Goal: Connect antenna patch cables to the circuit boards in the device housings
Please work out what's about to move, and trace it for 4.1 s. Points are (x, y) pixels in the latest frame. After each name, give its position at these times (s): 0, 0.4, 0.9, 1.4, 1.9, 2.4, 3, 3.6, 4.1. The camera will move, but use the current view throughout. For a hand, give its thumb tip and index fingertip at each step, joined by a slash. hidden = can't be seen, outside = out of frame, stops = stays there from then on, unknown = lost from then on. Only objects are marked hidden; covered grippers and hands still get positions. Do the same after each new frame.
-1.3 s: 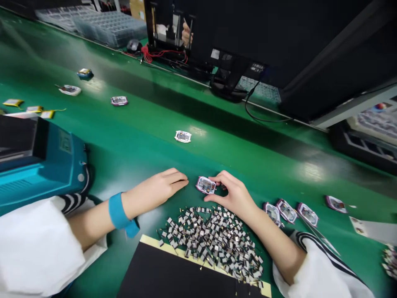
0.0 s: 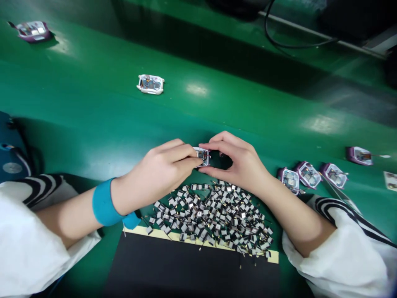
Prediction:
purple device housing: (200, 156) (204, 158) (205, 158) (206, 158) (206, 158) (204, 158) (199, 159) (197, 161) (195, 164)
black pressing tool: (220, 155) (221, 153) (221, 152) (222, 152) (221, 152) (249, 147) (224, 156) (215, 166) (219, 162)
left hand: (196, 165)/(200, 166) (200, 164)/(201, 164) (200, 162)/(203, 162) (200, 161)/(202, 162) (200, 161)/(201, 163) (199, 163)/(199, 162) (194, 163)/(201, 162) (193, 162)/(191, 168) (193, 161)/(196, 166)
right hand: (201, 169)/(199, 148) (201, 167)/(201, 148) (201, 168)/(203, 149) (201, 168)/(204, 150) (201, 168)/(203, 150) (230, 154)/(220, 142) (219, 160)/(215, 157) (207, 173)/(200, 167) (207, 163)/(202, 163)

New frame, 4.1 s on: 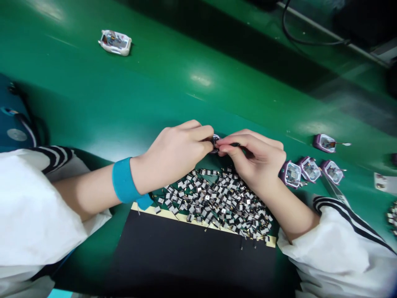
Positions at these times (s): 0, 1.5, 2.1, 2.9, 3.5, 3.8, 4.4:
purple device housing: (213, 143) (214, 141) (210, 143) (214, 140) (216, 139) (208, 137) (210, 144)
left hand: (206, 145)/(205, 152) (207, 152)/(227, 113) (204, 155)/(227, 116) (205, 151)/(222, 122) (212, 153)/(224, 118) (205, 149)/(216, 113) (204, 154)/(218, 117)
right hand: (222, 146)/(217, 147) (220, 144)/(222, 143) (218, 146)/(214, 143) (223, 138)/(214, 136) (221, 131)/(217, 134) (214, 138)/(208, 139) (208, 139)/(212, 141)

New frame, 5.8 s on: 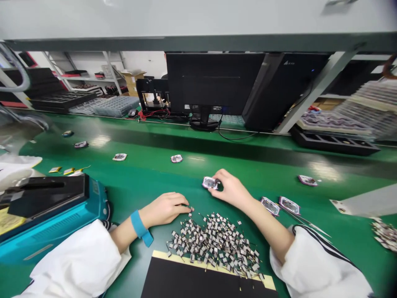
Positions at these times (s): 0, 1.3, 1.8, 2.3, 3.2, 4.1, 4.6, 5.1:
purple device housing: (210, 183) (200, 186) (200, 181) (202, 181) (204, 186) (206, 188) stops
left hand: (184, 210)/(192, 213) (182, 198)/(186, 197) (195, 195)/(198, 194) (196, 195)/(198, 194) (198, 195)/(198, 194) stops
right hand: (213, 188)/(213, 181) (202, 190)/(199, 188) (199, 198)/(198, 189) stops

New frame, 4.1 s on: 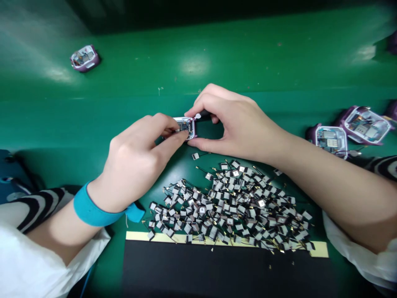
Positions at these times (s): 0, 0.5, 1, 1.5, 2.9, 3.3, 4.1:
black pressing tool: (205, 114) (205, 115) (205, 115) (205, 115) (203, 112) (191, 127) (188, 124)
left hand: (185, 135)/(183, 135) (185, 134)/(186, 135) (185, 133)/(184, 134) (184, 136)/(182, 133) (180, 137)/(184, 137) (175, 137)/(179, 142) (174, 135)/(183, 144)
right hand: (190, 140)/(188, 121) (190, 141)/(188, 119) (191, 140)/(189, 120) (190, 141)/(189, 120) (195, 121)/(193, 111) (187, 132)/(186, 132) (173, 128)/(196, 133)

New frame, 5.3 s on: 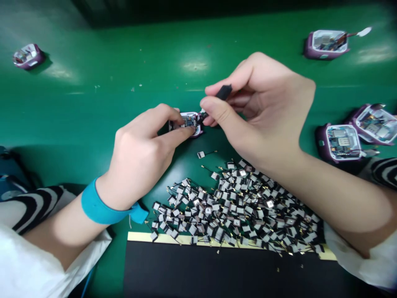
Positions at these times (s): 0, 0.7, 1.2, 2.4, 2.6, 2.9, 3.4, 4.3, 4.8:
purple device housing: (188, 124) (189, 123) (189, 124) (184, 126) (182, 128) (185, 127) (188, 131) (180, 122) (183, 128)
black pressing tool: (217, 99) (199, 121) (202, 113) hidden hidden hidden hidden hidden hidden
left hand: (191, 130)/(192, 133) (188, 128)/(186, 134) (181, 137)/(190, 135) (185, 146)/(178, 81) (183, 147)/(176, 81) (182, 145)/(172, 78) (185, 151)/(175, 80) (183, 143)/(164, 88) (187, 150)/(176, 95)
right hand: (203, 101)/(219, 109) (188, 124)/(209, 135) (190, 123)/(204, 126) (191, 124)/(191, 129) (190, 119)/(189, 121) (184, 119)/(191, 123) (186, 117)/(178, 125) (181, 119)/(180, 119) (172, 127)/(179, 127)

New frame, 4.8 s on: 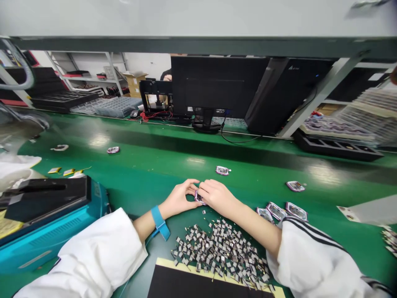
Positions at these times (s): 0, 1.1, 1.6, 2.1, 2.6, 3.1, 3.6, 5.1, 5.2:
purple device housing: (200, 196) (173, 162) stops
purple device housing: (222, 171) (208, 193) (203, 195) (205, 195) (207, 196) (208, 197) (208, 198) (202, 198) (202, 198)
black pressing tool: hidden (217, 191) (215, 195) (210, 196) stops
left hand: (202, 205)/(201, 184) (197, 205)/(202, 204) (200, 202)/(204, 202) (198, 204)/(204, 202) (199, 205)/(203, 203) (198, 207)/(205, 203) (199, 208)/(204, 203) (202, 204)/(201, 206) (202, 204)/(200, 207)
right hand: (198, 195)/(199, 195) (209, 200)/(208, 190) (208, 201)/(204, 194) (205, 206)/(200, 192) (206, 205)/(201, 194) (207, 204)/(201, 195) (207, 205)/(201, 194) (211, 201)/(213, 198) (209, 202)/(211, 199)

